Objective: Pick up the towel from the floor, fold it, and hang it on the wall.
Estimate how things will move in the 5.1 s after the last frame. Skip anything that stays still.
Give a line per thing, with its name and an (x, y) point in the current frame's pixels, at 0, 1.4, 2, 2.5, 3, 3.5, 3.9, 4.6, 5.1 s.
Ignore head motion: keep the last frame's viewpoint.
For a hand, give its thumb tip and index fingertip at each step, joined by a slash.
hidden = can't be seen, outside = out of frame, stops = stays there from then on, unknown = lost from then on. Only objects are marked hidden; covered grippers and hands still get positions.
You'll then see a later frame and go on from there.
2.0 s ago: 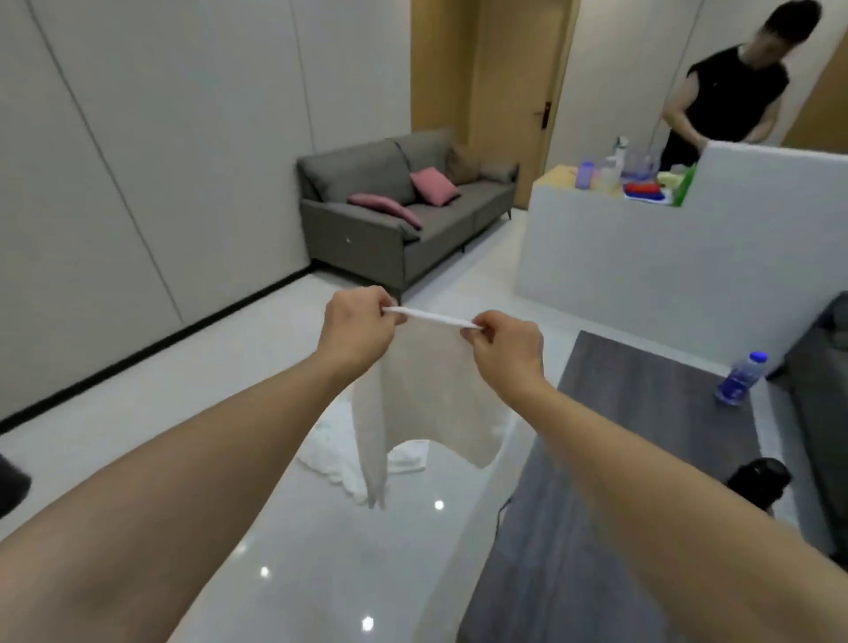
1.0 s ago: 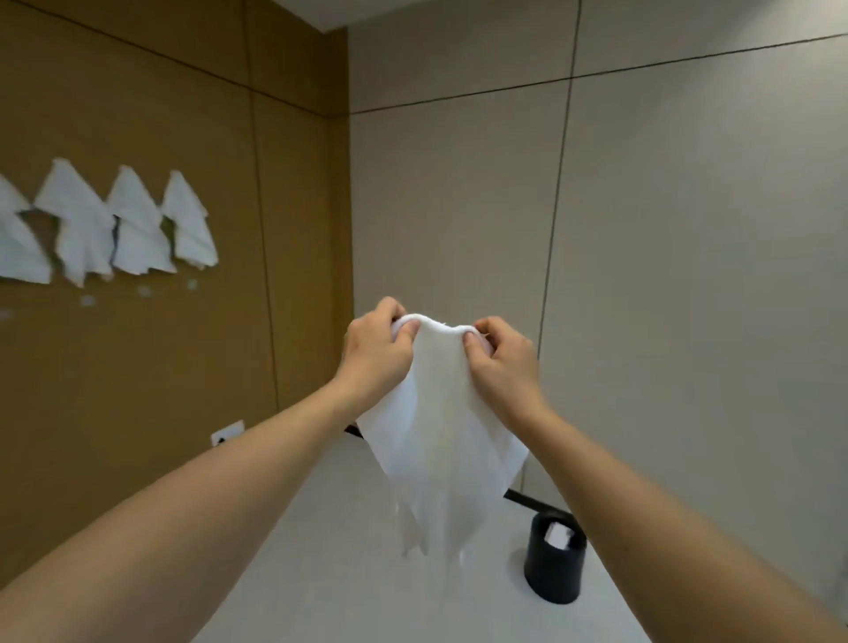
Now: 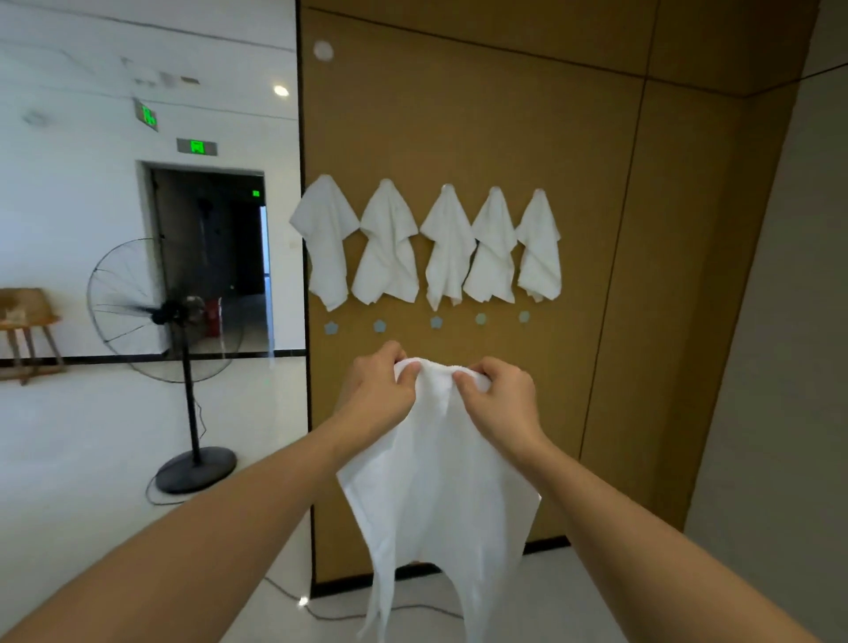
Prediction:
white towel: (437, 477) (337, 353) (337, 361) (334, 367) (318, 364) (311, 363) hidden hidden hidden
left hand: (413, 358)/(406, 370) (324, 326)/(320, 329) (328, 340)/(328, 342) (330, 351)/(328, 347) (322, 357)/(323, 351) (387, 385)/(395, 377) (512, 553)/(536, 538) unknown
right hand: (461, 370)/(463, 385) (343, 331)/(350, 336) (334, 342)/(333, 343) (333, 349)/(334, 349) (333, 375)/(347, 367) (389, 402)/(410, 392) (513, 598)/(563, 596) unknown

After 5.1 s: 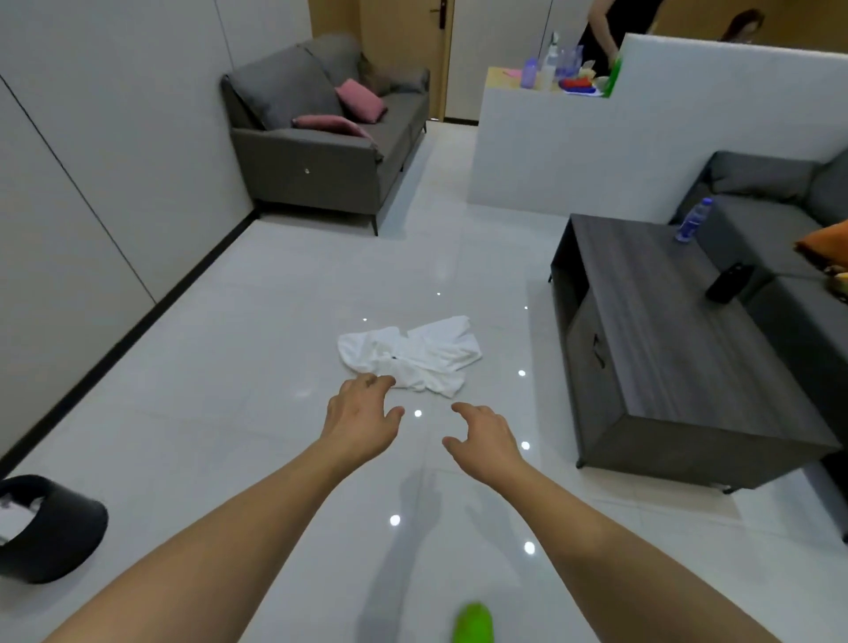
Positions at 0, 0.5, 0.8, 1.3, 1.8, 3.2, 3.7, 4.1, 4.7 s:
white towel: (421, 362) (421, 362) (421, 362) (421, 362) (421, 362) (439, 307) (531, 214) (630, 191) (775, 153)
left hand: (399, 405)/(390, 378) (403, 312)/(393, 302) (413, 293)/(405, 287) (411, 304)/(406, 304) (403, 347)/(399, 348) (436, 283)/(443, 282) (562, 168)/(559, 168) (668, 62)/(675, 63) (794, 78)/(806, 79)
right hand: (444, 437)/(455, 405) (438, 339)/(446, 328) (447, 318)/(454, 313) (438, 317)/(445, 318) (434, 360)/(439, 361) (449, 286)/(448, 286) (558, 167)/(568, 170) (691, 145)/(700, 156) (828, 143)/(842, 145)

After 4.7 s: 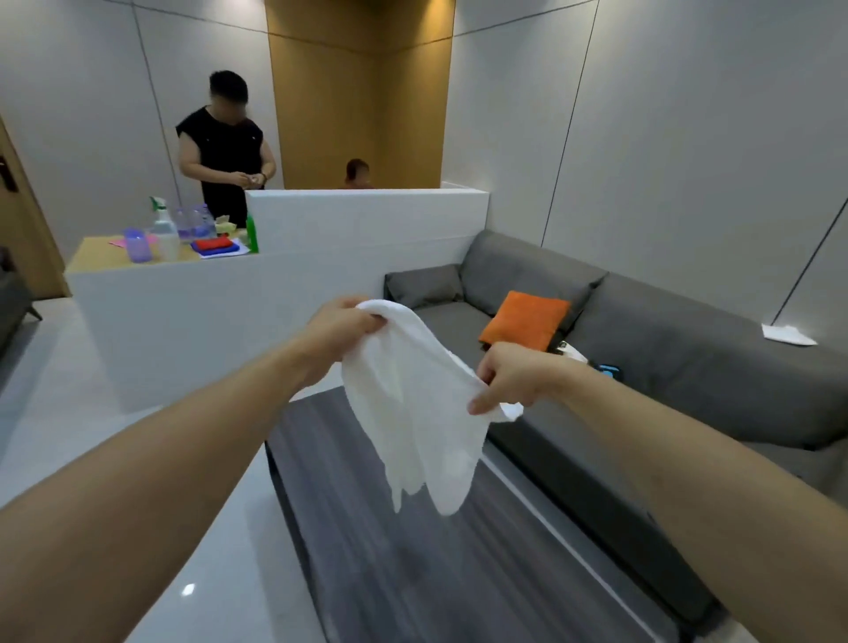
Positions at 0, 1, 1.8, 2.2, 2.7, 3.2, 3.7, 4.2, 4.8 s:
white towel: (417, 404) (525, 423) (531, 387) (472, 383) (324, 337) (360, 313) (431, 442) (492, 603) (497, 620)
left hand: (379, 323)/(395, 320) (476, 299)/(485, 299) (487, 265)/(479, 269) (375, 273)/(377, 277) (249, 241)/(246, 247) (284, 286)/(284, 291) (380, 489)/(380, 494) outside outside
right hand: (471, 408)/(488, 403) (506, 321)/(504, 319) (501, 283)/(498, 300) (464, 307)/(472, 300) (377, 245)/(383, 250) (412, 282)/(415, 286) (493, 448)/(497, 454) (600, 637)/(614, 631) (554, 563)/(552, 563)

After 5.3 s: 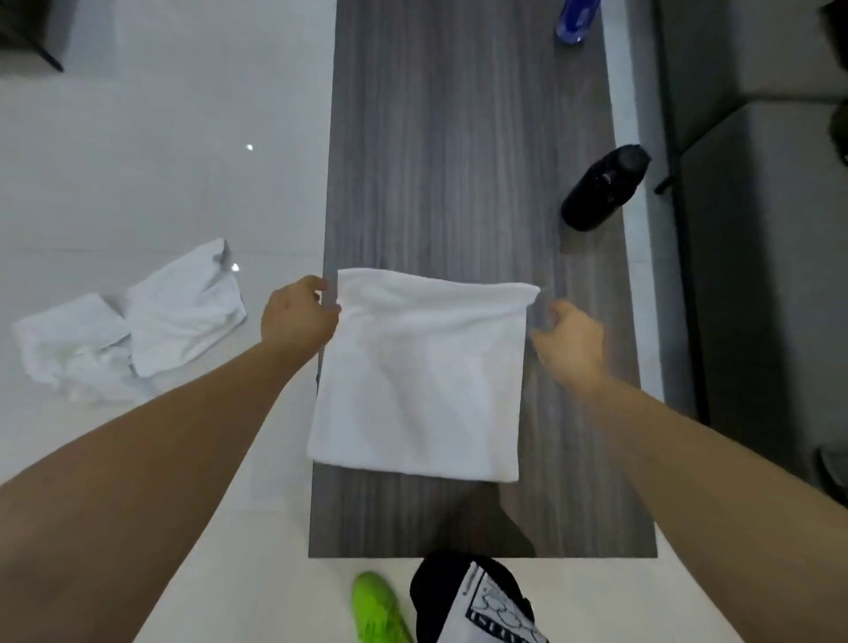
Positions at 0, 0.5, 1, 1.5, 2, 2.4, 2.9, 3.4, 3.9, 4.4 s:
white towel: (421, 375) (425, 358) (410, 392) outside hidden hidden hidden hidden hidden hidden
left hand: (334, 303)/(325, 286) (336, 449)/(313, 444) (302, 416)/(299, 415) outside unknown
right hand: (539, 328)/(551, 309) (496, 467)/(504, 466) (504, 456)/(502, 452) (379, 562)/(339, 499) unknown

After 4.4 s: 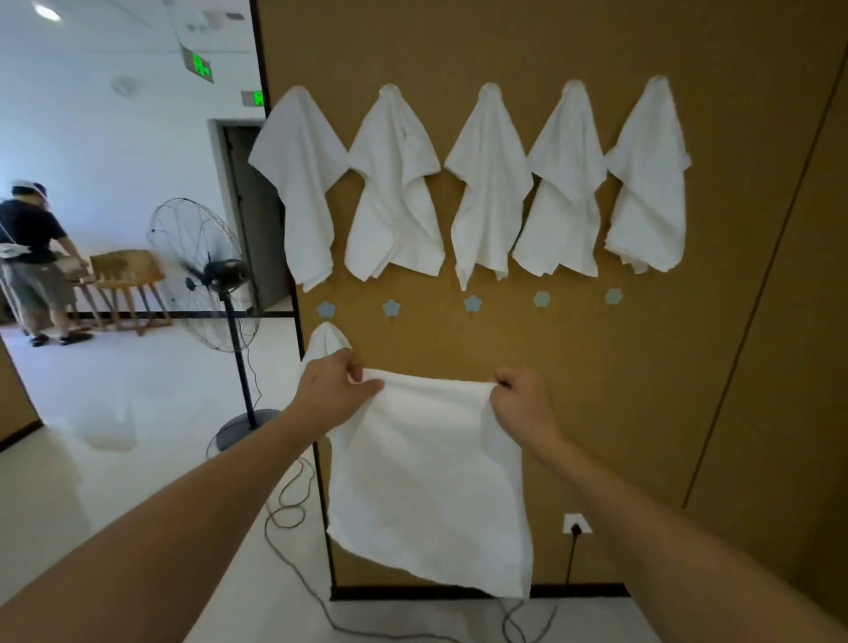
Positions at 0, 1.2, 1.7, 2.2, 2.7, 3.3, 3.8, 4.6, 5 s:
white towel: (428, 477) (392, 357) (396, 376) (375, 370) (369, 360) hidden hidden hidden hidden
left hand: (380, 377)/(357, 379) (383, 330)/(383, 328) (383, 346)/(391, 344) (378, 347)/(383, 338) (462, 412)/(479, 401) unknown
right hand: (503, 394)/(508, 396) (398, 329)/(400, 340) (402, 348)/(401, 350) (401, 362)/(413, 364) (470, 447)/(502, 434) unknown

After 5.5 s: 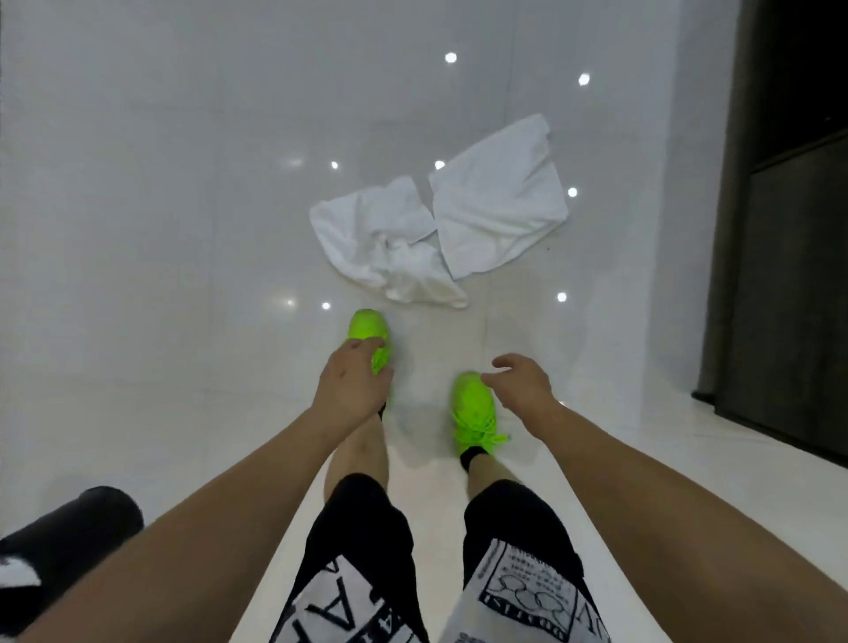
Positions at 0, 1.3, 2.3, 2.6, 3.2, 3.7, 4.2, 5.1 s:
white towel: (395, 256) (426, 252) hidden hidden hidden hidden hidden hidden
left hand: (388, 368)/(380, 343) (420, 252)/(419, 230) unknown
right hand: (479, 382)/(489, 368) (439, 261)/(439, 256) unknown

